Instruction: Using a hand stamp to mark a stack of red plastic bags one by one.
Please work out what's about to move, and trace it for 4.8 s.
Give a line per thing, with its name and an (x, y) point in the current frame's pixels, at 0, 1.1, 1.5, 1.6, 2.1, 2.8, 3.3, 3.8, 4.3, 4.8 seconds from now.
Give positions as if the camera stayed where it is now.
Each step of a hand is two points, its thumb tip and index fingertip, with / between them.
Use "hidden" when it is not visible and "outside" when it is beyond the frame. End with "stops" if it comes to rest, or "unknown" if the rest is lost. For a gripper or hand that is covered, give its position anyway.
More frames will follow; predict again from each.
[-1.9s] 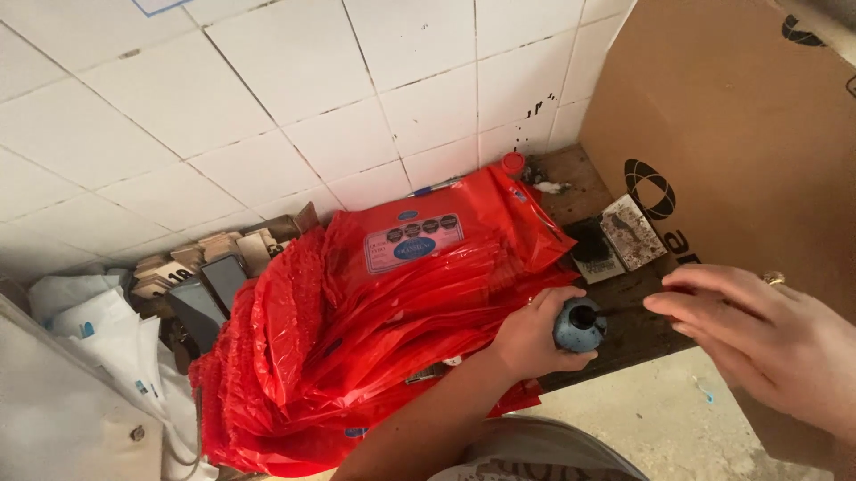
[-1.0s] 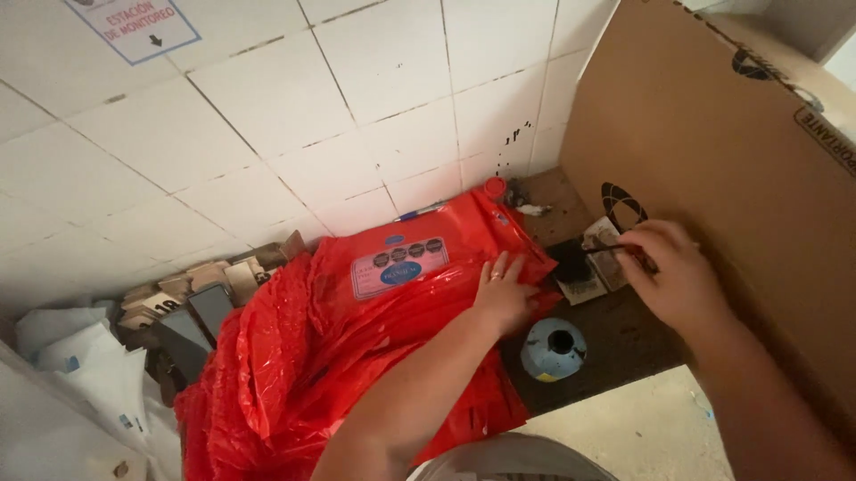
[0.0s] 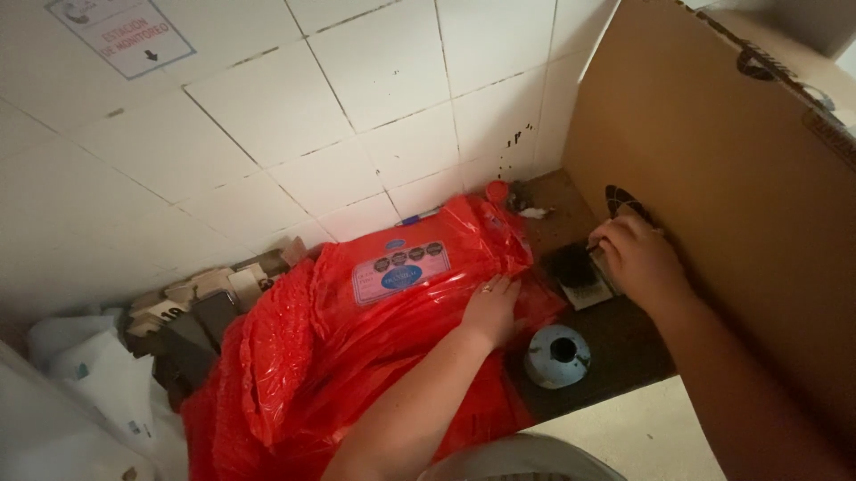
red bottle cap with applicator stick: (613, 243) (609, 247) (610, 245) (601, 246) (600, 245) (603, 249) (618, 239) (669, 355) (551, 358) (549, 358)
left hand: (530, 322)/(519, 282) (530, 324)/(520, 282) (529, 324)/(519, 281) (529, 323)/(519, 282) (532, 324)/(520, 280) (528, 324)/(518, 283) (528, 321)/(519, 283) (515, 305)/(535, 298) (570, 395)/(561, 329) (569, 395)/(559, 329)
right hand: (603, 242)/(598, 232) (593, 245)/(587, 234) (593, 245)/(589, 234) (586, 248)/(581, 236) (585, 244)/(580, 231) (587, 249)/(582, 239) (614, 244)/(601, 233) (673, 372)/(661, 330) (603, 365)/(551, 348) (577, 366)/(573, 353)

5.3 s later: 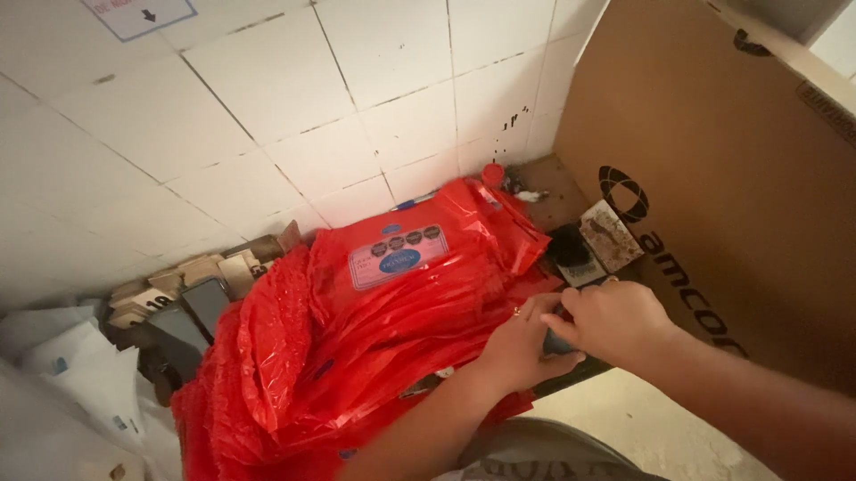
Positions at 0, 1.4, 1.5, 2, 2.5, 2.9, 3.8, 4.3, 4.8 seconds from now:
blue ink bottle with yellow label: (558, 339) (576, 309) (581, 293) (551, 199) (544, 182) stops
red bottle cap with applicator stick: (566, 317) (600, 274) (605, 258) (563, 158) (553, 148) stops
metal hand stamp with red and white handle: (427, 383) (427, 383) (427, 383) (427, 383) (427, 383) (427, 383) (619, 234) (574, 230) (566, 232)
left hand: (581, 359)/(566, 297) (554, 374)/(529, 306) (539, 377)/(521, 317) (377, 466)/(374, 449) (371, 444)/(364, 413) (360, 406)/(347, 370) (374, 402)/(352, 363) stops
right hand: (550, 327)/(586, 313) (579, 293)/(593, 283) (583, 278)/(597, 268) (548, 164)/(567, 157) unknown

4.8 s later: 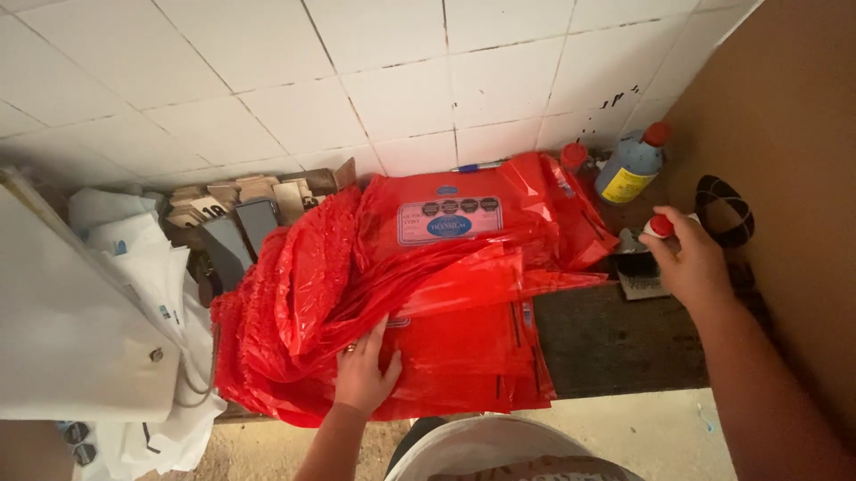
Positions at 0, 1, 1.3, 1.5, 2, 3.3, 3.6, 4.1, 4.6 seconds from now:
metal hand stamp with red and white handle: (645, 238) (664, 246) (585, 285) (427, 340) (370, 330) (365, 346) (387, 333) (424, 378) (372, 344)
stack of red plastic bags: (411, 285) (411, 294) (410, 297) (393, 297) (376, 293) (365, 290) (340, 292) (350, 291) (350, 292)
left hand: (399, 352)/(385, 313) (389, 349)/(374, 305) (369, 342)/(374, 299) (354, 350)/(368, 306) (354, 355)/(368, 336) (352, 341)/(352, 332) (325, 349)/(349, 324) (329, 332)/(353, 316) (343, 358)/(340, 356)
right hand: (644, 239)/(655, 214) (671, 253)/(674, 233) (554, 311)/(570, 269) (429, 353)/(435, 312) (366, 339)/(368, 307) (363, 361)/(368, 330) (392, 349)/(403, 312) (425, 391)/(444, 356) (375, 355)/(383, 324)

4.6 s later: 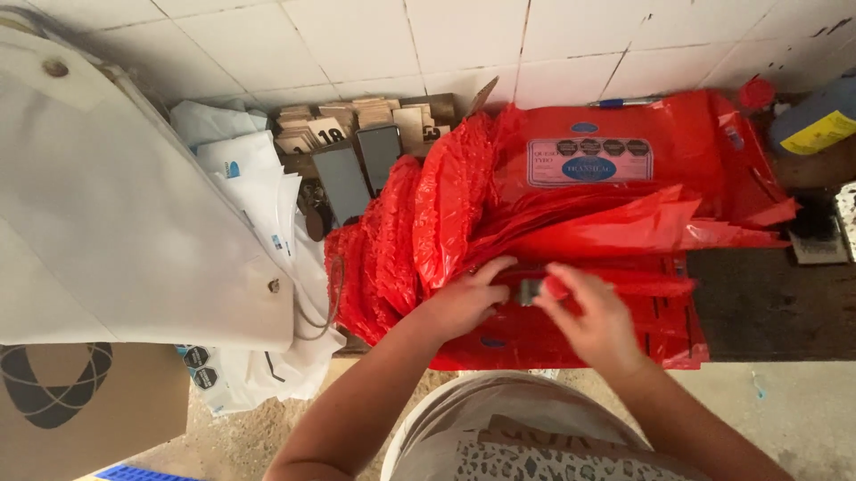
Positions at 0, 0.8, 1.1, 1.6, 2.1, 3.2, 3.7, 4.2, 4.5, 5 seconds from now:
metal hand stamp with red and white handle: (540, 290) (547, 305) (550, 302) (633, 293) (617, 294) (598, 266) (531, 289) (578, 313) (535, 294) (815, 238)
left hand: (500, 303)/(501, 300) (499, 284)/(498, 281) (501, 280)/(499, 278) (503, 280)/(499, 279) (505, 305)/(513, 285) (505, 287)/(505, 262) (498, 293)/(506, 286) (499, 267)/(502, 253) (494, 283)/(499, 278) (507, 288)/(512, 261)
right hand: (543, 302)/(554, 269) (543, 314)/(557, 285) (545, 312)/(557, 284) (648, 297)/(659, 268) (646, 276)/(624, 267) (601, 277)/(619, 243) (527, 298)/(532, 270) (587, 320)/(588, 292) (531, 307)/(540, 278) (844, 241)/outside

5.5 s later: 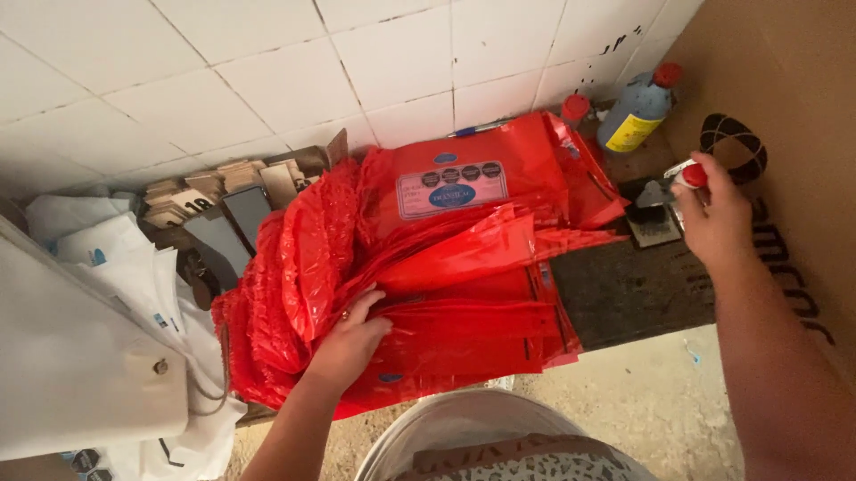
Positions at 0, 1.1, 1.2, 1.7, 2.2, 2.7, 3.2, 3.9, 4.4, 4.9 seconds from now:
metal hand stamp with red and white handle: (671, 187) (574, 270) (566, 277) (409, 317) (456, 310) (422, 315) (398, 316) (425, 297) (595, 240) (684, 192)
left hand: (384, 320)/(386, 293) (381, 318)/(381, 314) stops

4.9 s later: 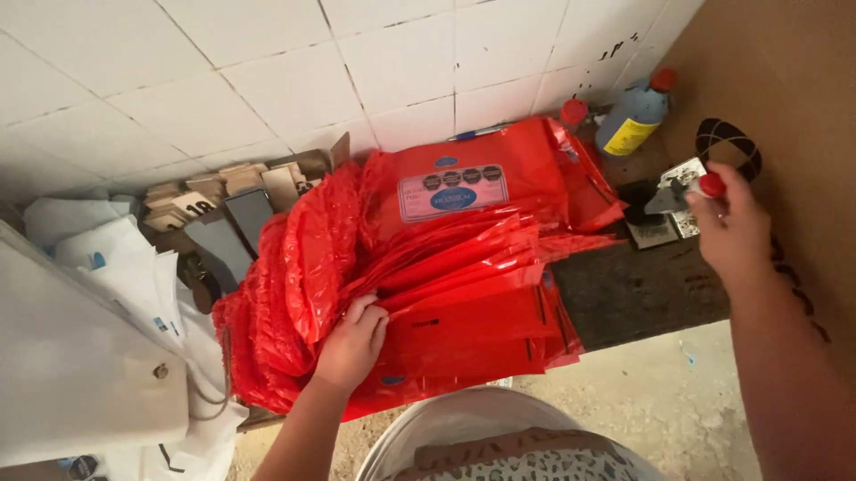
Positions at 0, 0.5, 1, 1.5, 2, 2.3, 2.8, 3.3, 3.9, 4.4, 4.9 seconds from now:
metal hand stamp with red and white handle: (683, 194) (658, 187) (533, 293) (477, 296) (449, 334) (409, 330) (430, 303) (456, 340) (454, 341) (529, 310) (551, 308)
left hand: (383, 321)/(384, 317) (385, 320)/(386, 317) (381, 318)/(382, 312) (388, 344)/(393, 329) (389, 321)/(389, 320) (387, 314)/(387, 312) (384, 348)/(391, 330) (377, 324)/(382, 314) (371, 340)/(381, 323) (384, 351)/(380, 308) (375, 346)/(378, 342)
right hand: (694, 198)/(709, 168) (661, 187)/(669, 160) (553, 264)/(543, 254) (493, 277)/(478, 258) (453, 344)/(457, 304) (406, 343)/(407, 313) (438, 311)/(445, 276) (463, 347)/(469, 312) (457, 349)/(463, 316) (543, 310)/(552, 281) (566, 305)/(579, 277)

